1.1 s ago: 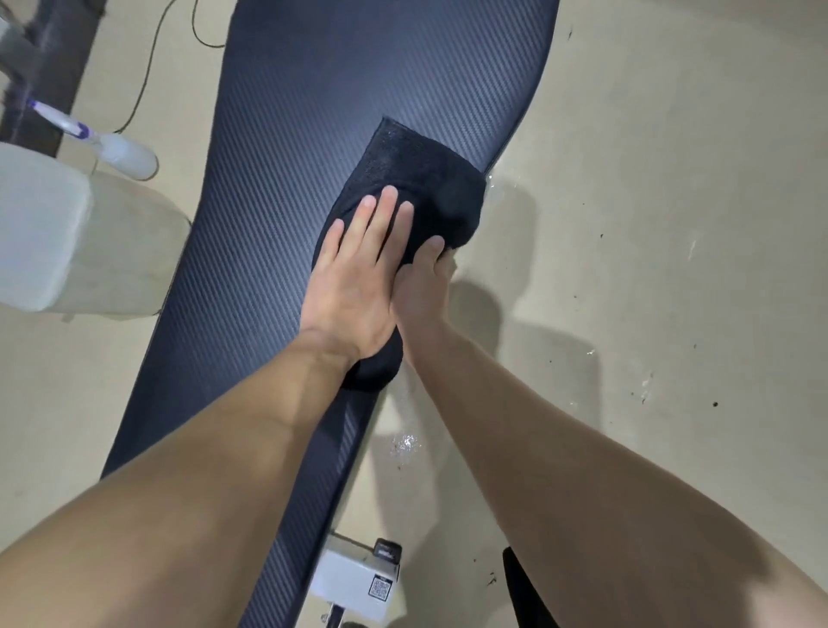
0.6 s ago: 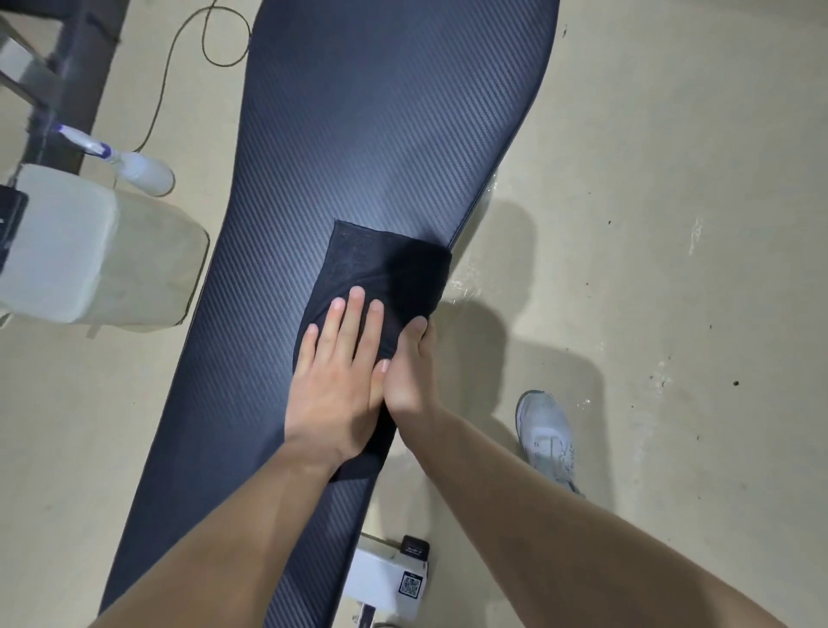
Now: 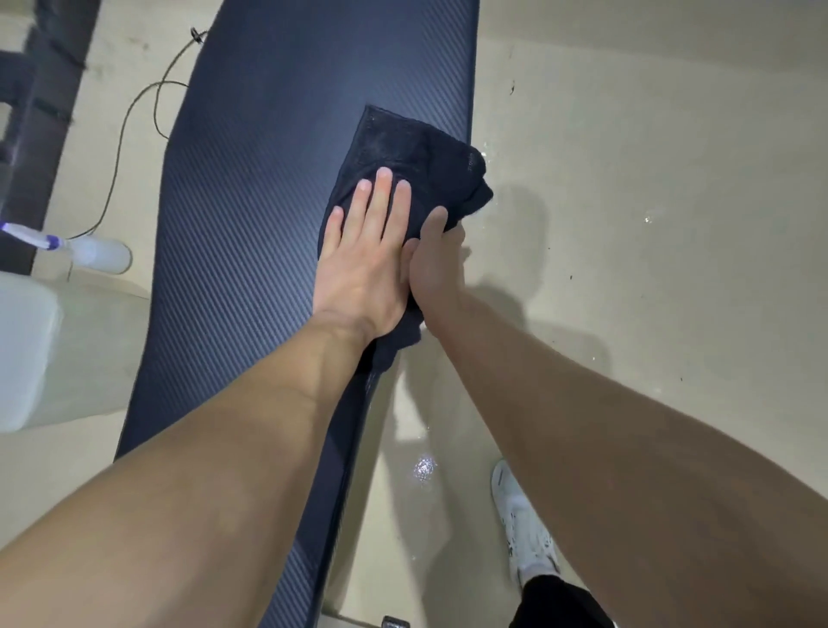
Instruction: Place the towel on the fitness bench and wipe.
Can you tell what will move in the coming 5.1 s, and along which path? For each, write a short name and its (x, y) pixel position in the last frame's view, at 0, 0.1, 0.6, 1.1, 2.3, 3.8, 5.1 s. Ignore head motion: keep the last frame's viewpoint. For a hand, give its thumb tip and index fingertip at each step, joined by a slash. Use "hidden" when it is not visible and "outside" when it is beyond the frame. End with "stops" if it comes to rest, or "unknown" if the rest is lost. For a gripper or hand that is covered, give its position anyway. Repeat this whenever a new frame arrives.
black towel: (411, 192) (404, 208) (367, 293) (439, 106) (449, 24) outside (216, 304)
left hand: (405, 247)/(393, 186) (398, 277)/(388, 208) (348, 362)/(348, 299) (436, 147)/(436, 93) outside outside (214, 405)/(164, 401)
right hand: (447, 213)/(449, 223) (427, 240)/(427, 248) (411, 297)/(412, 298) (486, 98)/(449, 127) outside outside (190, 388)/(172, 336)

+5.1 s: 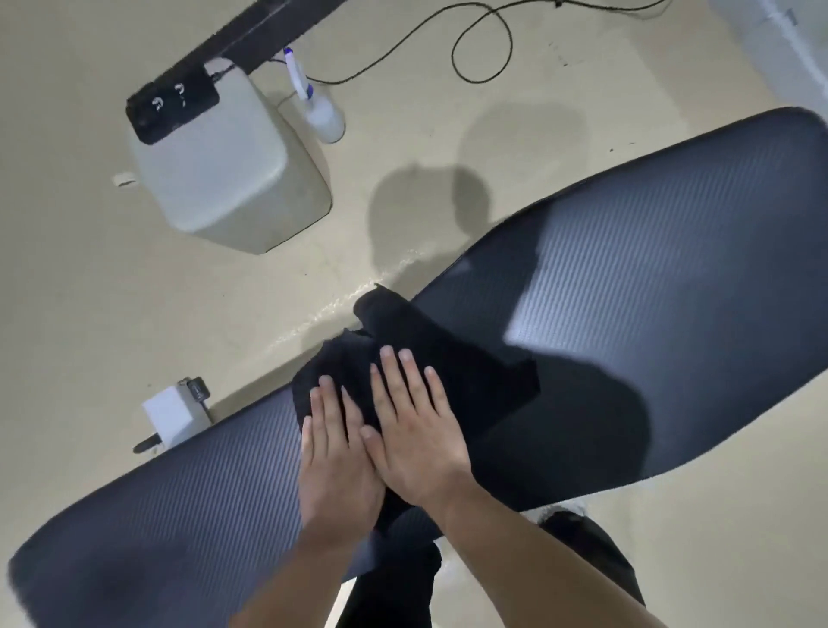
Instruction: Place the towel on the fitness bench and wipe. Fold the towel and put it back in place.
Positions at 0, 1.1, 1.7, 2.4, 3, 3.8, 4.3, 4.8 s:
black towel: (424, 361) (218, 571) (192, 523) (249, 538) (275, 476) outside (79, 572) (156, 277)
left hand: (368, 435)/(334, 392) (51, 595)/(60, 571) outside/(164, 595) (197, 616)/(202, 609) (179, 485)/(156, 472) outside (34, 571)/outside (121, 291)/(129, 283)
right hand: (369, 421)/(382, 364) (231, 434)/(233, 421) (338, 506)/(325, 519) (351, 531)/(356, 534) (311, 403)/(325, 368) outside (92, 524)/(25, 559) (188, 235)/(170, 231)

